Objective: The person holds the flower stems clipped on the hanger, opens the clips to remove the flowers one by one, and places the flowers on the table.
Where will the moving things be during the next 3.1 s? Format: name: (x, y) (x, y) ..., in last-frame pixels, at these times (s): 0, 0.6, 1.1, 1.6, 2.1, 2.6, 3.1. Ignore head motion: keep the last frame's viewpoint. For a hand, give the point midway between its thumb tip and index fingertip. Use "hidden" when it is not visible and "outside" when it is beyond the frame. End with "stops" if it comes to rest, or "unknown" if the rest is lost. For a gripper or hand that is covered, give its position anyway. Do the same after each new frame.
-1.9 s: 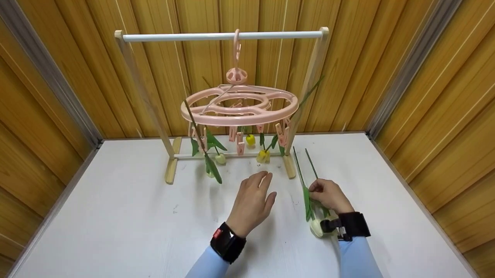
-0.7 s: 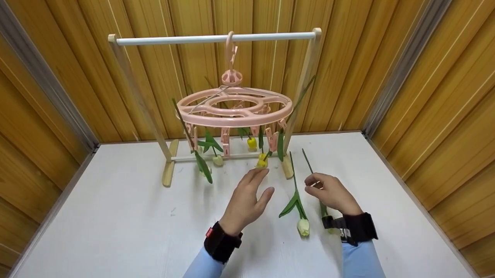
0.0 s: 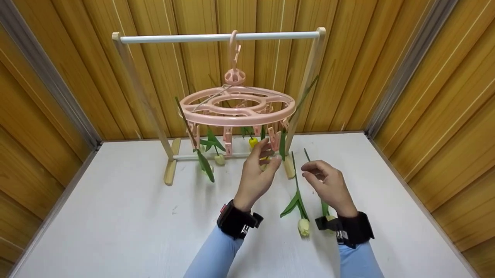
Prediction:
pale yellow tulip: (283, 132) (283, 132) (283, 132) (281, 141) (274, 156) (271, 162) (265, 165)
left hand: (280, 150) (282, 144) (279, 145) (265, 153) (250, 157) (261, 169) (263, 163)
right hand: (307, 173) (294, 152) (292, 140) (287, 143) (280, 157) (275, 166) (270, 172)

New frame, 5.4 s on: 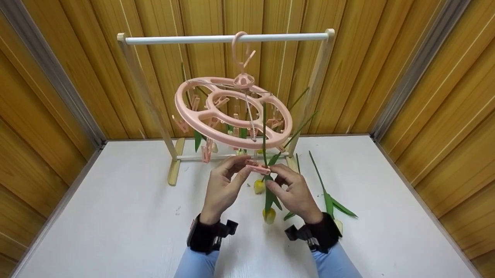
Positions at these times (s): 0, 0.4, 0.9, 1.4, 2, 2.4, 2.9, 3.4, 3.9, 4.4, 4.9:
pale yellow tulip: (267, 173) (267, 173) (267, 173) (267, 173) (268, 173) (268, 173) (267, 174) (268, 174) (269, 174) (279, 173) (288, 172)
left hand: (256, 165) (257, 165) (256, 165) (256, 166) (256, 168) (255, 168) (255, 166) (254, 166) (253, 165) (251, 162) (247, 158)
right hand: (268, 178) (270, 179) (269, 180) (269, 180) (268, 179) (268, 180) (269, 180) (268, 181) (271, 181) (280, 179) (289, 178)

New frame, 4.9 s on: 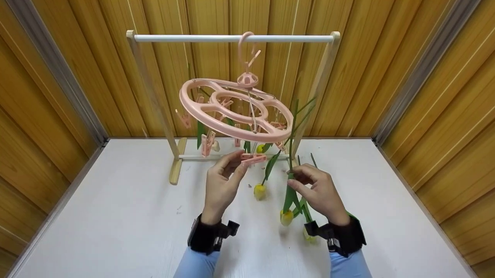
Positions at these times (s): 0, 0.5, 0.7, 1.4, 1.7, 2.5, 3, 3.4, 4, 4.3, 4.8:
pale yellow tulip: (291, 174) (298, 175) (299, 176) (301, 180) (302, 183) (300, 190) (294, 195) (290, 196) (289, 194) (288, 193) (285, 198)
right hand: (292, 180) (298, 181) (299, 181) (301, 187) (302, 188) (302, 195) (295, 199) (292, 201) (295, 197) (293, 199) (292, 204)

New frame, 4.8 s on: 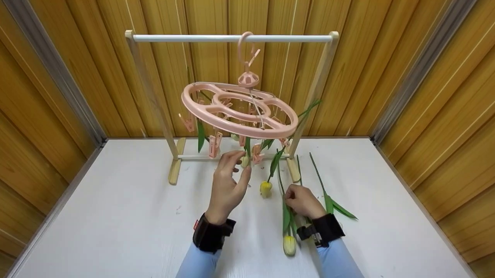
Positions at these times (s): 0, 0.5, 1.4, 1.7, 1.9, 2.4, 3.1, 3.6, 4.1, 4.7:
left hand: (253, 162) (253, 163) (255, 164) (255, 164) (256, 164) (262, 167) (276, 176) (284, 170) (291, 155) (292, 148)
right hand: (292, 203) (292, 207) (292, 208) (294, 209) (295, 206) (297, 198) (291, 184) (290, 174) (288, 170) (287, 169)

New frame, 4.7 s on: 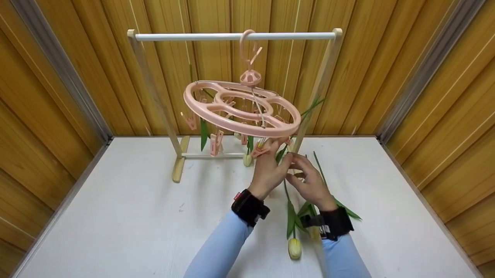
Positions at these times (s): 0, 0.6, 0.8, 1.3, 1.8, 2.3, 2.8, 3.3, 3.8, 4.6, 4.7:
pale yellow tulip: (285, 146) (284, 151) (281, 156) (274, 162) (271, 166) (272, 168) (271, 169) (274, 170) stops
left hand: (294, 147) (287, 151) (283, 152) (270, 155) (261, 153) (265, 156) (264, 158) (264, 160) (263, 159) (265, 162) (266, 162)
right hand: (289, 168) (288, 169) (286, 172) (280, 177) (277, 183) (275, 184) (276, 184) (275, 184) (279, 183) stops

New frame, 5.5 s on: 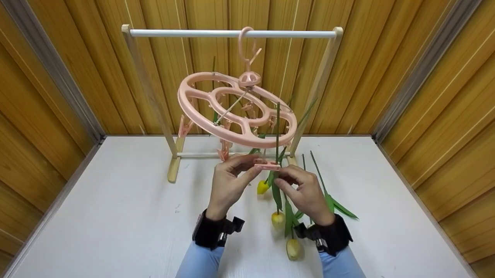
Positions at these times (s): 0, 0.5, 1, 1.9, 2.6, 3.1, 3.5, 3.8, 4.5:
pale yellow tulip: (277, 171) (278, 170) (278, 170) (279, 170) (281, 169) (284, 171) (287, 172) (291, 172) (297, 171)
right hand: (279, 181) (278, 180) (278, 179) (279, 178) (281, 178) (285, 181) (288, 180) (292, 180) (299, 178)

